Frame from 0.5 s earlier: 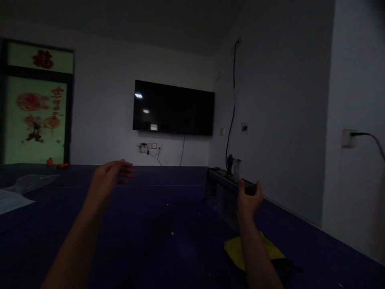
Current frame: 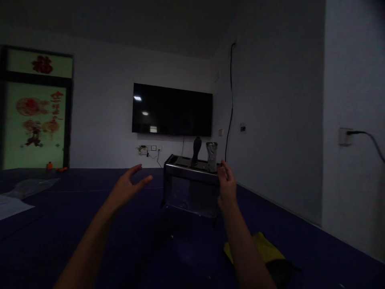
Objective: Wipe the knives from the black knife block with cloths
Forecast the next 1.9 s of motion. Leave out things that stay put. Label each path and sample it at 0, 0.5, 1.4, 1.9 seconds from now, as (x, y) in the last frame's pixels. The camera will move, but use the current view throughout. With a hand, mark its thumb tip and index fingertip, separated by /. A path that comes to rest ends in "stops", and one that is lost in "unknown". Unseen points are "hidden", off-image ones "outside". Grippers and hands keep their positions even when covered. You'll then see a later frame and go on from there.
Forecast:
black knife block with knives: (192, 185) (166, 201) (130, 195) (112, 204)
left hand: (151, 175)/(141, 166) (150, 179)/(141, 155) (134, 176)/(110, 163) (113, 182)/(86, 177)
right hand: (220, 167)/(222, 161) (206, 167)/(195, 165) (220, 164)/(212, 164) (225, 208)/(226, 200)

